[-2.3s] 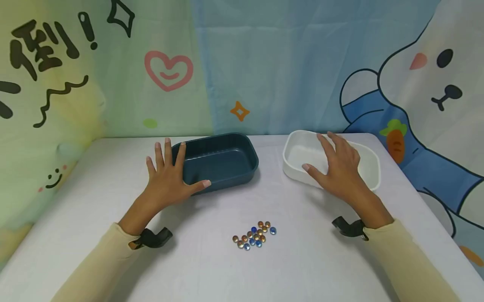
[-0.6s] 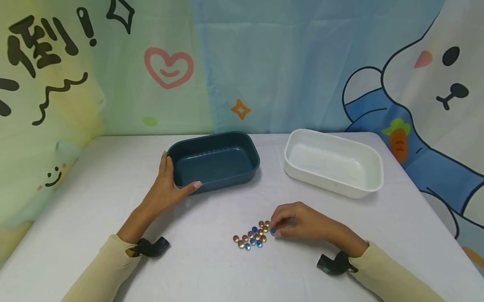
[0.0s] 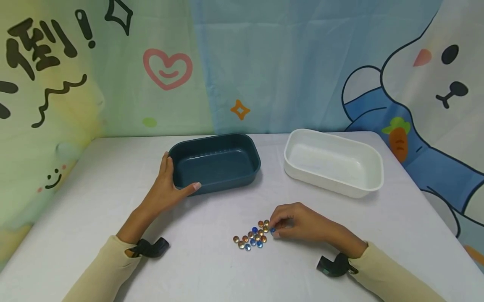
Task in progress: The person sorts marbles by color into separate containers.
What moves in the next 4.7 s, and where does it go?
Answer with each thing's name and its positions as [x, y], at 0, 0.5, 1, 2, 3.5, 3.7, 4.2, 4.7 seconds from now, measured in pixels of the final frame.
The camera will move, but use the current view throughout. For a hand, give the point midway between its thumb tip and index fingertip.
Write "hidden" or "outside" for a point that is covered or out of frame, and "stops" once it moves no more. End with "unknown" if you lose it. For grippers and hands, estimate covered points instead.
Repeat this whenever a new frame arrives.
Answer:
blue marble: [273, 230] [273, 230] [273, 226] [270, 164] [246, 136] [245, 140] [204, 167] [204, 167]
right hand: [277, 230] [277, 229] [278, 225] [275, 165] [249, 137] stops

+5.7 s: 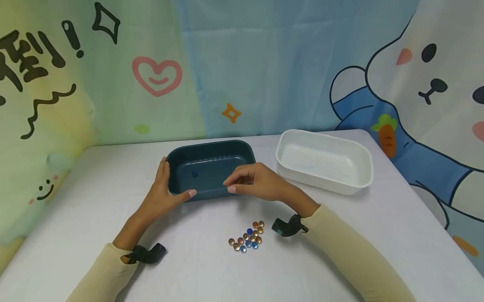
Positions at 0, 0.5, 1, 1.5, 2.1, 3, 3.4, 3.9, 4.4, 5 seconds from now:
blue marble: [250, 231] [250, 231] [250, 231] [250, 231] [249, 231] [247, 231] [245, 224] [246, 219] [240, 204] [242, 170]
right hand: [235, 187] [245, 210] [250, 218] [253, 220] [252, 227] [251, 229] [251, 222] [251, 217] [246, 203] [248, 171]

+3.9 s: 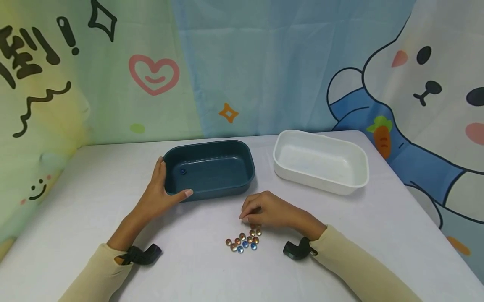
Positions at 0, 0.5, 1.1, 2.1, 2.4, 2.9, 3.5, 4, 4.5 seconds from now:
blue marble: [243, 219] [237, 203] [239, 170] [230, 151] [232, 149] [232, 144] [233, 143] [209, 159] [209, 159]
right hand: [248, 217] [243, 203] [246, 171] [236, 151] [239, 149] [238, 143] stops

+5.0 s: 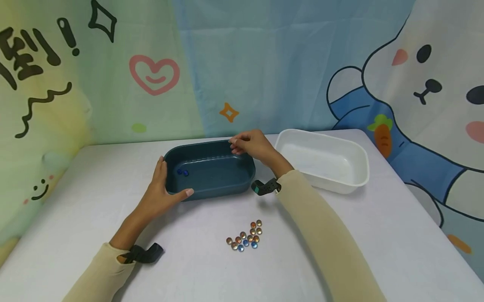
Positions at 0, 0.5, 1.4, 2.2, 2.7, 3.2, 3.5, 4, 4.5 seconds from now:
right hand: [238, 142] [227, 161] [236, 223] [263, 236] [265, 238] [258, 242] [257, 244] stops

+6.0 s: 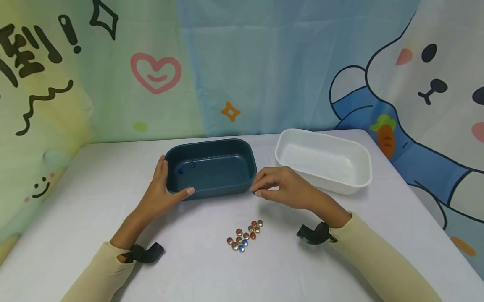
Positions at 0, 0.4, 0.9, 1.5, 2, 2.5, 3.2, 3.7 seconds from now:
blue marble: [253, 192] [247, 172] [239, 157] [234, 146] [233, 139] [232, 139] [194, 163] [194, 163]
right hand: [259, 192] [253, 173] [246, 158] [241, 146] [240, 140] [238, 139] stops

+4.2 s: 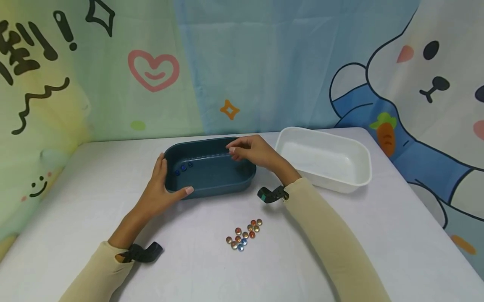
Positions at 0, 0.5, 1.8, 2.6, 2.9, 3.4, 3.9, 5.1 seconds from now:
blue marble: [244, 242] [244, 242] [244, 242] [240, 244] [237, 245] [238, 246] [237, 246] [242, 179]
right hand: [235, 149] [230, 170] [250, 232] [245, 240] [241, 243] [241, 245] [242, 244] [248, 180]

